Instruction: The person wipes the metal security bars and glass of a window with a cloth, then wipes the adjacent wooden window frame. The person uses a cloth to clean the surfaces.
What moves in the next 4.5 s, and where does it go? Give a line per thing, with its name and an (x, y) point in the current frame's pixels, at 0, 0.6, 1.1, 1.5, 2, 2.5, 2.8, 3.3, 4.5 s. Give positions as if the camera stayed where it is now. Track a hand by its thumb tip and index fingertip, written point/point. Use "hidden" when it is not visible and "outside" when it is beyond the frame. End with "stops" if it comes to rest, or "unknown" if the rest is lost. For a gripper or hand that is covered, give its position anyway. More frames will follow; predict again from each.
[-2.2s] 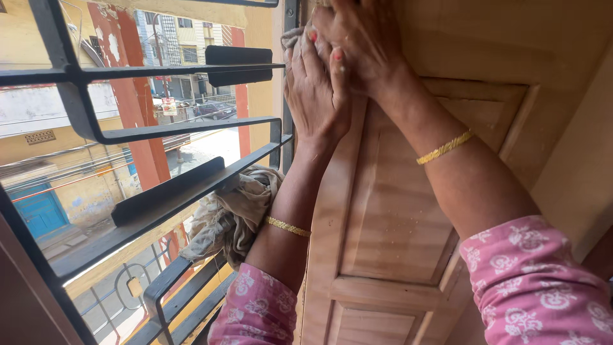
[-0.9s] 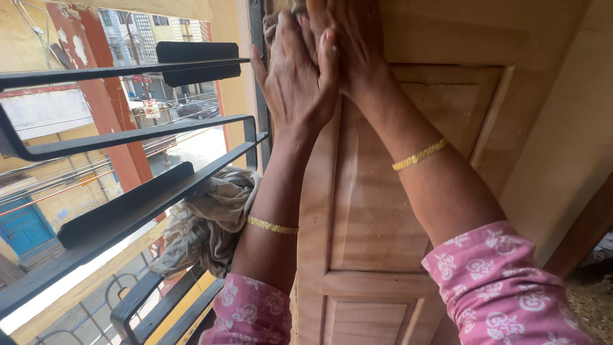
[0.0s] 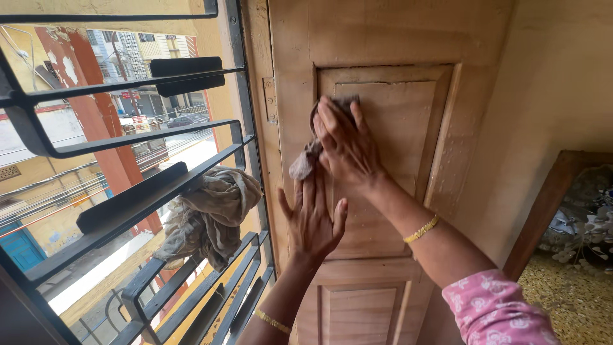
small brown wiping cloth: (320, 134) (390, 84) (360, 65) (373, 75) (415, 119) (391, 171) (398, 77) (349, 178) (409, 125)
left hand: (341, 200)/(313, 168) (405, 136)/(383, 98) (357, 117)/(339, 80) (393, 120)/(366, 82) (420, 167)/(405, 131) (394, 203)/(372, 172) (402, 117)/(380, 84) (358, 211)/(331, 185) (401, 146)/(393, 119)
right hand: (325, 150)/(315, 122) (391, 95)/(400, 72) (351, 102)/(354, 69) (374, 108)/(378, 81) (397, 151)/(406, 127) (375, 194)/(400, 167) (382, 110)/(397, 75) (346, 208)/(341, 184) (405, 133)/(419, 103)

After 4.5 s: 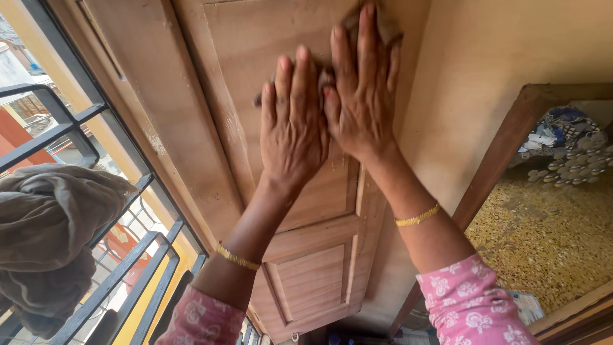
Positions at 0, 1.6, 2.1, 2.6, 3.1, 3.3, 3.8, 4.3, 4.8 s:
small brown wiping cloth: (330, 67) (380, 52) (357, 194) (370, 50) (382, 109) (379, 87) (353, 178) (262, 61) (239, 111)
left hand: (323, 101)/(306, 60) (396, 108)/(371, 51) (362, 229)/(350, 192) (387, 112)/(366, 61) (388, 148)/(374, 106) (375, 204)/(364, 170) (332, 244)/(325, 210) (295, 232)/(261, 206) (289, 208)/(254, 180)
right hand: (326, 81)/(338, 31) (404, 27)/outside (363, 183)/(386, 165) unknown

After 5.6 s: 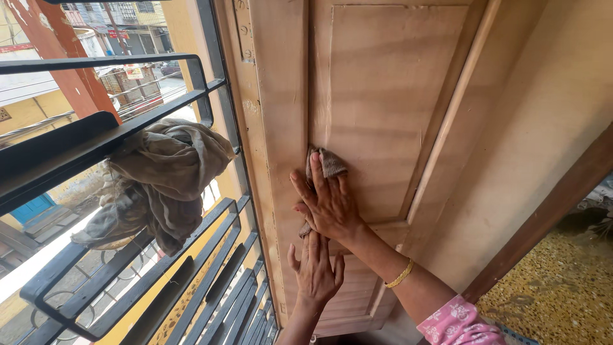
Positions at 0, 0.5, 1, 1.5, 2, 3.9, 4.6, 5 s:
small brown wiping cloth: (324, 174) (383, 148) (392, 108) (350, 213) (286, 227) (248, 122) (231, 63) (227, 51)
left hand: (339, 251)/(319, 226) (382, 193)/(372, 169) (391, 165)/(375, 134) (353, 245)/(345, 219) (291, 247)/(286, 232) (285, 197)/(252, 157) (308, 103)/(246, 58) (298, 84)/(254, 41)
right hand: (297, 207)/(298, 174) (384, 147)/(403, 109) (391, 119)/(409, 86) (352, 222)/(370, 202) (293, 240)/(297, 221) (249, 140)/(249, 127) unknown

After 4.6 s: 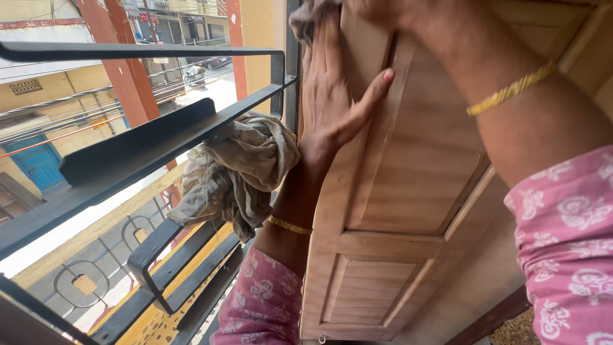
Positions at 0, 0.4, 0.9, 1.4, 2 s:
small brown wiping cloth: (311, 16) (308, 3) (311, 101) (299, 189) (327, 224)
left hand: (388, 72)/(328, 12) (380, 49)/outside (353, 181)/(313, 136) (330, 241)/(310, 204) (341, 266)/(315, 234)

